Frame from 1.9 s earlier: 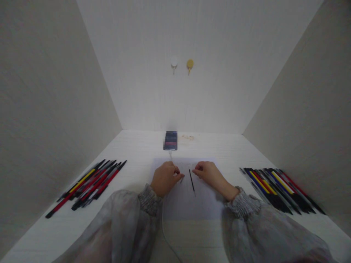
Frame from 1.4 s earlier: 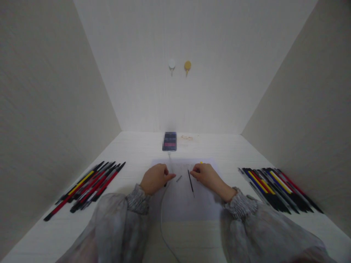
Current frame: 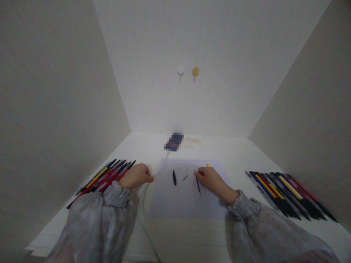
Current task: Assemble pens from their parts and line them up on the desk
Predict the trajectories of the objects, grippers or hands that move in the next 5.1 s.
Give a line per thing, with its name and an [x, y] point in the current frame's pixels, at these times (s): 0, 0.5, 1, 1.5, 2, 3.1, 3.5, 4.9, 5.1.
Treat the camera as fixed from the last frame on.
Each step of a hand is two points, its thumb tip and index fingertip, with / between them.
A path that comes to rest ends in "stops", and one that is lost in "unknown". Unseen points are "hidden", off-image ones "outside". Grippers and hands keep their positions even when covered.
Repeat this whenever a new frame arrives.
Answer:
thin pen refill: [198, 183] [198, 183] [198, 183] [198, 183] hidden [198, 177] [190, 178] [185, 170] [185, 169]
white charging cable: [144, 199] [167, 155] stops
left hand: [152, 178]/[149, 182] [163, 176]/[160, 174] [181, 176]/[178, 169] [180, 174]/[175, 170] [181, 172]/[177, 170] [185, 182]/[184, 184] [181, 159]/[182, 157] [184, 162]/[182, 163] [183, 161]/[181, 162]
right hand: [196, 172]/[199, 178] [196, 175]/[199, 179] [196, 178]/[199, 179] [193, 175]/[191, 172] [188, 180]/[186, 181] [200, 181]/[201, 180] [190, 178]/[192, 177] [205, 157]/[204, 161] [209, 162]/[209, 166]

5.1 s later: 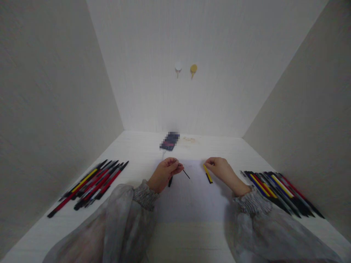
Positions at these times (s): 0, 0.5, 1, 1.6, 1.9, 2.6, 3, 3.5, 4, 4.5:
black pen grip section: [171, 181] [171, 181] [171, 181] [171, 179] [173, 159] [175, 157] [180, 164] [181, 177] [178, 170] [177, 168]
thin pen refill: [184, 172] [183, 170] [185, 173] [186, 168] [186, 169] [184, 170] [187, 167] [187, 177] [184, 158] [180, 159]
left hand: [180, 162]/[179, 163] [179, 160]/[178, 162] [183, 164]/[181, 165] [178, 181]/[169, 180] [176, 158]/[176, 164] [174, 154]/[176, 158] [183, 165]/[183, 164] [188, 181]/[191, 179] [184, 167]/[187, 164] [187, 168]/[185, 171]
right hand: [206, 163]/[206, 166] [202, 169]/[204, 174] [185, 176]/[184, 180] [187, 174]/[185, 177] [188, 176]/[186, 179] [186, 178]/[185, 182] [191, 169]/[191, 170] [189, 174]/[191, 166] [202, 168]/[203, 169] [197, 167]/[194, 168]

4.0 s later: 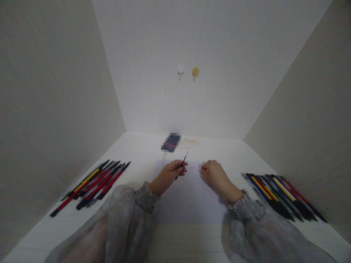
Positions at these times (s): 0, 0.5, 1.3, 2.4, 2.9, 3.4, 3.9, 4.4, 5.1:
yellow pen barrel: hidden hidden [209, 174] hidden hidden [204, 170] [190, 171] stops
black pen grip section: [179, 172] [177, 169] [176, 174] [174, 173] [177, 171] [174, 169] stops
thin pen refill: [184, 159] [181, 161] [177, 160] [175, 160] [181, 164] [177, 159] [175, 159] [174, 159] [172, 161]
left hand: [184, 169]/[187, 166] [188, 170]/[186, 173] [187, 169]/[186, 169] [185, 169]/[185, 168] [190, 174]/[185, 177] [187, 170]/[185, 172] [186, 168]/[185, 169] [186, 168]/[186, 168] [188, 172]/[187, 169]
right hand: [203, 169]/[204, 171] [197, 169]/[195, 169] [208, 170]/[212, 171] [194, 171]/[192, 171] [190, 176]/[190, 171] [204, 170]/[206, 169] [194, 175]/[194, 177] [193, 175]/[192, 177] [192, 177]/[190, 178]

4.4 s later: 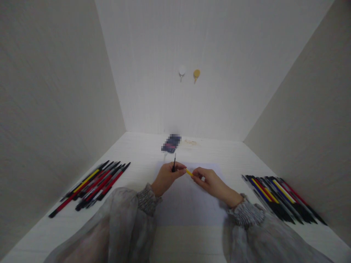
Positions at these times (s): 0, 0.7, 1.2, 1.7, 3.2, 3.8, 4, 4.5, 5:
yellow pen barrel: [191, 174] [190, 176] [191, 176] [197, 168] [189, 173] [190, 173] [189, 172] [191, 177] [193, 170]
black pen grip section: [173, 168] [173, 169] [174, 169] [179, 169] [179, 172] [179, 172] [180, 172] [182, 176] [179, 169]
thin pen refill: [175, 161] [173, 162] [174, 162] [183, 162] hidden hidden hidden hidden hidden
left hand: [187, 170]/[186, 169] [189, 174]/[187, 170] [188, 172]/[189, 168] [185, 169]/[184, 165] [181, 173]/[183, 165] [181, 175]/[181, 171] [182, 175]/[182, 174] [183, 177]/[187, 176] [181, 170]/[185, 168]
right hand: [193, 177]/[193, 178] [193, 178]/[191, 179] [192, 179]/[188, 176] [197, 171]/[194, 168] [195, 175]/[189, 172] [196, 175]/[190, 172] [195, 175]/[189, 172] [194, 176]/[191, 174] [197, 172]/[196, 169]

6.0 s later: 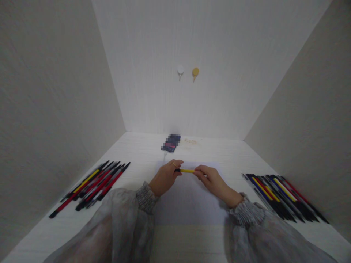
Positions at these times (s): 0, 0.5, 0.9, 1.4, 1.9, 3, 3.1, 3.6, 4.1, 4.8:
yellow pen barrel: [191, 172] [191, 175] [191, 174] [192, 174] [192, 174] [194, 168] [195, 169] [213, 164] [218, 164] [218, 162]
black pen grip section: [178, 170] [178, 172] [178, 172] [178, 172] [178, 172] [178, 172] [180, 175] [201, 175] [202, 172] [202, 172]
left hand: [180, 172]/[184, 163] [180, 172]/[184, 164] [179, 173]/[183, 166] [180, 175]/[182, 170] [180, 175]/[182, 170] [184, 176]/[183, 171] [187, 179]/[185, 175] [180, 167]/[182, 169] [179, 173]/[179, 172] [179, 174]/[180, 173]
right hand: [195, 173]/[195, 175] [194, 174]/[195, 176] [193, 175]/[194, 179] [192, 176]/[192, 174] [192, 178]/[192, 176] [198, 171]/[196, 165] [199, 168]/[196, 166] [222, 153]/[218, 155] [228, 154]/[223, 158] [229, 151]/[221, 154]

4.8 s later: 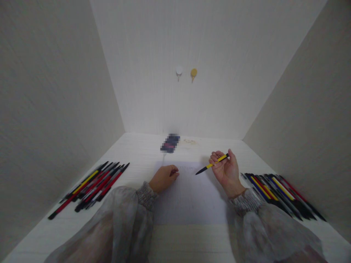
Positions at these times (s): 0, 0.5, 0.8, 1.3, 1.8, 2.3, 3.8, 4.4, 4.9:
yellow pen barrel: [217, 161] [213, 161] [208, 168] [206, 173] [208, 174] [205, 178] [225, 157] [223, 159] [239, 177]
black pen grip section: [201, 171] [195, 165] [189, 167] [190, 173] [191, 175] [194, 163] [209, 169] [218, 178] hidden
left hand: [178, 174]/[179, 172] [182, 186]/[183, 176] stops
right hand: [227, 150]/[220, 153] [216, 153]/[206, 157] [197, 166]/[194, 166] [193, 172]/[192, 174] [194, 173]/[193, 176] [195, 171]/[192, 167] [236, 149]/[223, 163] [225, 154]/[216, 158] [248, 186]/[243, 186]

